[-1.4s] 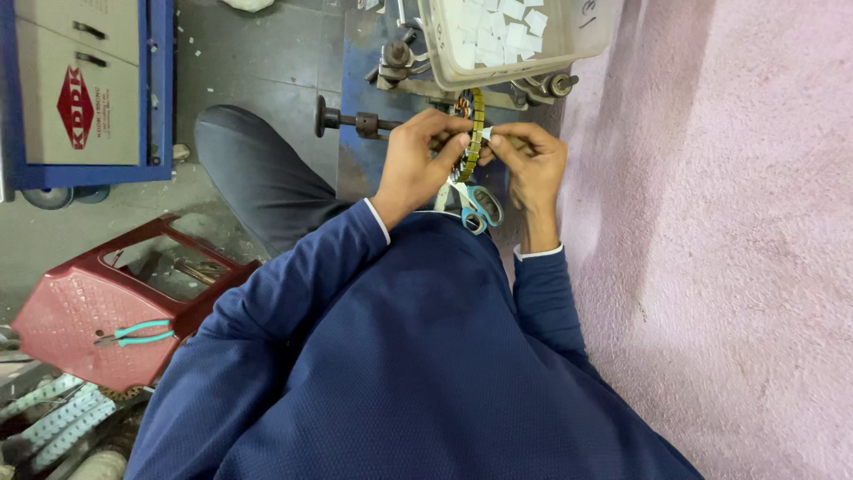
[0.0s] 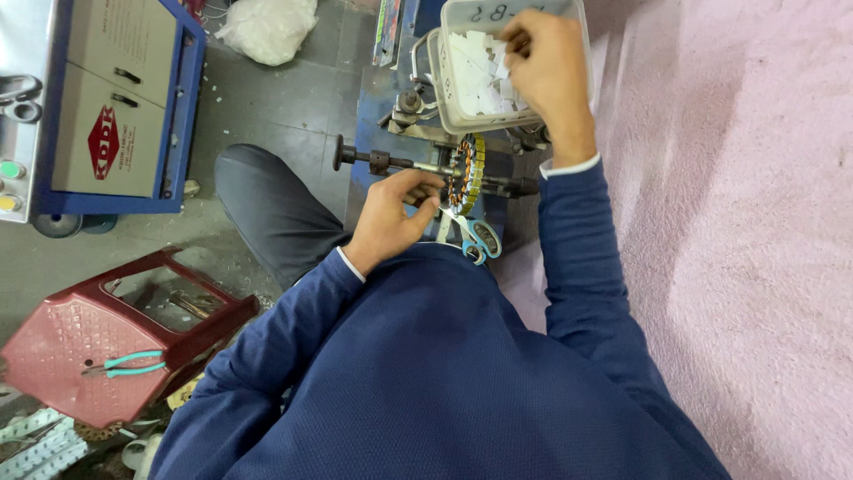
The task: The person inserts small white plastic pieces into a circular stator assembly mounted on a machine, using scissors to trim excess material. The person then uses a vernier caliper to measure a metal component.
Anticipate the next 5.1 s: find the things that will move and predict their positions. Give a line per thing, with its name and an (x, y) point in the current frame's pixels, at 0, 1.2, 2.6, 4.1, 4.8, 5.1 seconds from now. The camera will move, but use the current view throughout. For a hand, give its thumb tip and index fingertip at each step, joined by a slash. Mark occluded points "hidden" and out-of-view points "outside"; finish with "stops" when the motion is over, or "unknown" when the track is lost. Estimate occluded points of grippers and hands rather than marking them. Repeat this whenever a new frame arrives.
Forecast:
blue-handled scissors: (468, 231) (463, 241) (452, 230) (456, 246) stops
small white plastic piece: hidden (442, 192) (418, 132) (456, 190) (473, 225) (469, 228)
left hand: (434, 199)/(439, 183) (446, 201)/(454, 181) (427, 137)/(421, 118) (446, 189)/(446, 184) (466, 230)/(469, 218) (460, 222)/(460, 219)
right hand: (508, 54)/(503, 32) (472, 262)/(474, 242) (437, 270)/(441, 250) (461, 232)/(466, 218) (479, 231)/(482, 220) (470, 235)/(478, 226)

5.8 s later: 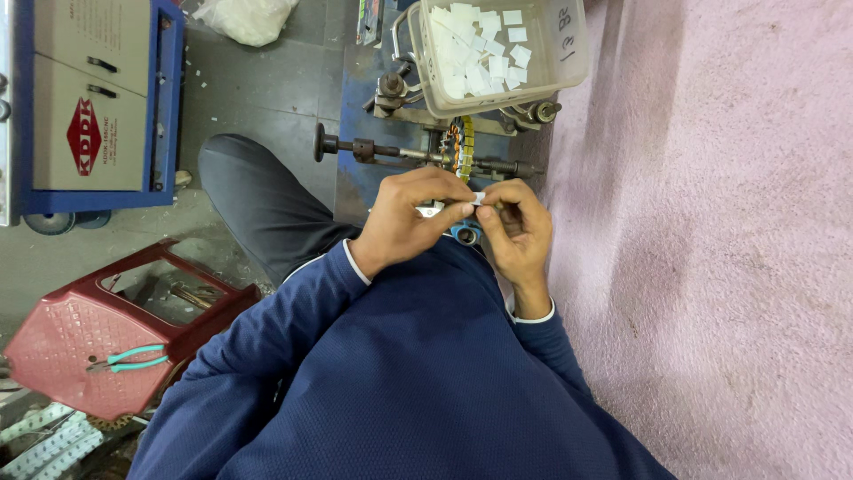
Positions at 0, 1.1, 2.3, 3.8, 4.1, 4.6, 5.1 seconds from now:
blue-handled scissors: (460, 229) (460, 229) (460, 229) (440, 211) (472, 231) (445, 199) (448, 197)
small white plastic piece: (478, 199) (478, 141) (476, 154) (412, 113) (394, 89) (402, 89) (405, 93)
left hand: (470, 209)/(472, 197) (471, 174)/(464, 139) (467, 184)/(457, 150) (422, 118)/(422, 91) (403, 93)/(398, 73) (412, 91)/(406, 69) (413, 95)/(404, 74)
right hand: (482, 207)/(487, 202) (484, 145)/(486, 136) (477, 157)/(481, 146) (459, 232)/(456, 207) (467, 260)/(462, 226) (437, 244)/(439, 220) (436, 244)/(443, 222)

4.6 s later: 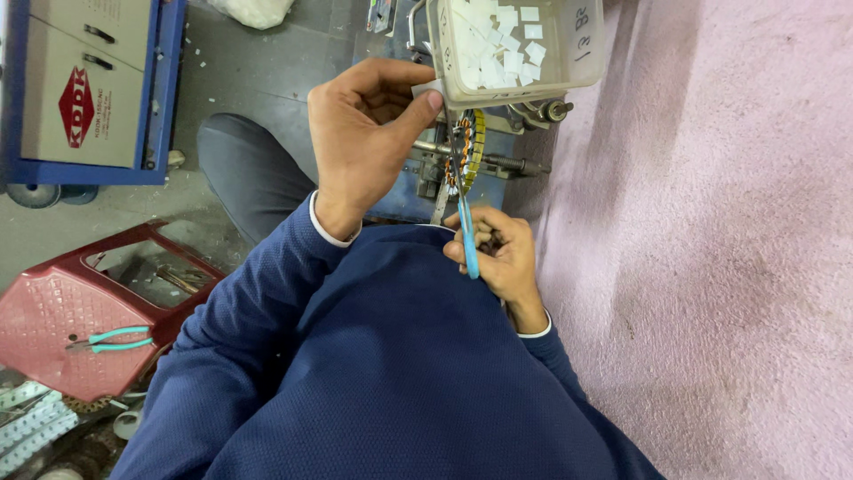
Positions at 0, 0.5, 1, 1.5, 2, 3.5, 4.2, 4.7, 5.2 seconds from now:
blue-handled scissors: (462, 203) (465, 201) (467, 205) (463, 220) stops
small white plastic piece: (428, 91) (430, 96) (429, 101) (430, 118) (471, 174) (488, 158) (490, 157) (491, 158) (481, 161)
left hand: (438, 93)/(433, 72) (438, 98)/(430, 77) (438, 104)/(431, 83) (442, 127)/(430, 106) (467, 172)/(463, 162) (473, 175)/(471, 153) (476, 170)/(474, 150) (472, 159)/(475, 146) (470, 159)/(473, 150)
right hand: (446, 247)/(449, 223) (445, 247)/(453, 225) (450, 251)/(458, 229) (477, 243)/(475, 220) (465, 219)/(470, 210) (494, 161)/(496, 151) (494, 158)/(497, 150) (496, 164)/(499, 154) (489, 164)/(491, 157)

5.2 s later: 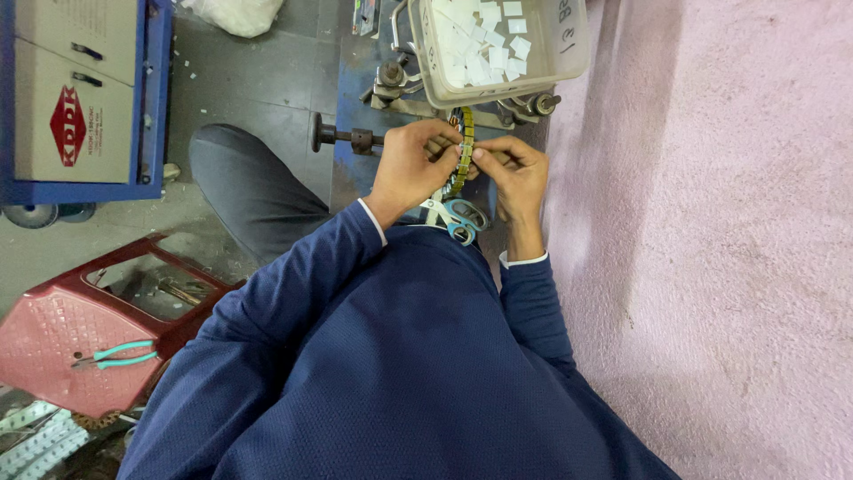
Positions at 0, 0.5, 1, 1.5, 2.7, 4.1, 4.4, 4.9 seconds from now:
blue-handled scissors: (449, 215) (449, 215) (449, 215) (449, 215) (465, 197) (442, 201) (441, 208) (429, 193)
small white plastic piece: hidden hidden hidden (445, 156) (359, 79) (363, 86) (380, 99) (380, 88)
left hand: (456, 148)/(459, 139) (457, 152)/(455, 137) (435, 165)/(434, 158) (447, 168)/(446, 150) (370, 87)/(364, 61) (361, 89)/(358, 67) (388, 106)/(377, 83) (388, 91)/(382, 67)
right hand: (477, 153)/(479, 145) (525, 75)/(530, 68) (481, 19)/(479, 6) (454, 165)/(452, 157) (452, 246)/(444, 213) (449, 238)/(456, 213) (442, 244)/(451, 221) (423, 243)/(423, 221)

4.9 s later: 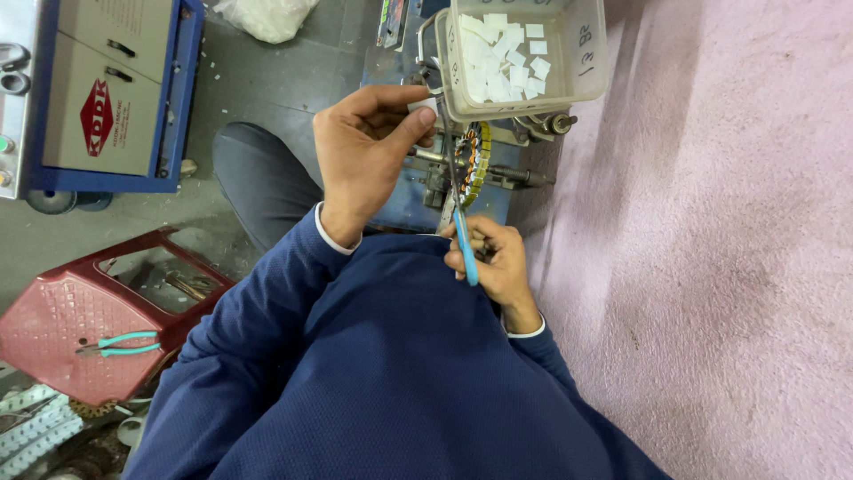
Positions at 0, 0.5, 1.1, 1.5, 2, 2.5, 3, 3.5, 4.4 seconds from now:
blue-handled scissors: (458, 209) (448, 202) (458, 201) (461, 228) (496, 235) stops
small white plastic piece: (422, 108) (416, 105) (420, 109) (431, 140) (492, 205) (491, 205) (489, 204) (495, 155) (493, 167)
left hand: (431, 112)/(426, 89) (426, 108)/(420, 88) (427, 114)/(422, 94) (438, 145)/(433, 134) (488, 207)/(487, 197) (481, 211)/(484, 201) (481, 218)/(482, 209) (481, 189)/(479, 152) (475, 171)/(477, 157)
right hand: (446, 256)/(447, 235) (436, 249)/(439, 229) (446, 249)/(449, 228) (475, 247)/(470, 229) (498, 211)/(500, 203) (497, 214)/(499, 207) (489, 209)/(495, 194) (499, 160)/(502, 151) (498, 170)/(502, 162)

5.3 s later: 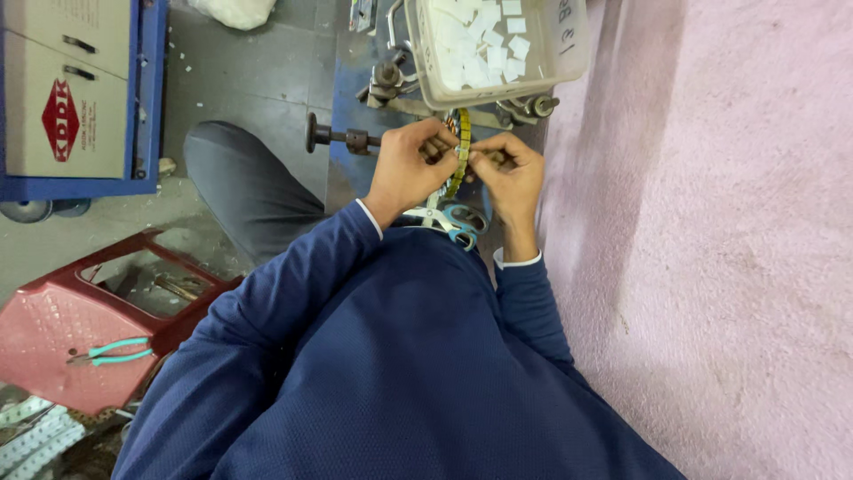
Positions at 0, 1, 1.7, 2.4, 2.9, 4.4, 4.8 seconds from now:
blue-handled scissors: (448, 220) (448, 220) (445, 209) (448, 207) (421, 204) (445, 214) (450, 222)
small white plastic piece: hidden (473, 20) (431, 158) (372, 96) (373, 94) (367, 114) (430, 165)
left hand: (454, 151)/(452, 142) (422, 163)/(423, 148) (437, 164)/(432, 145) (380, 108)/(375, 81) (383, 99)/(377, 77) (383, 129)/(367, 102) (422, 165)/(422, 156)
right hand: (472, 152)/(475, 149) (476, 19)/outside (456, 222)/(459, 204) (463, 237)/(466, 212) (414, 253)/(412, 233) (462, 233)/(462, 212) (455, 202)/(458, 190)

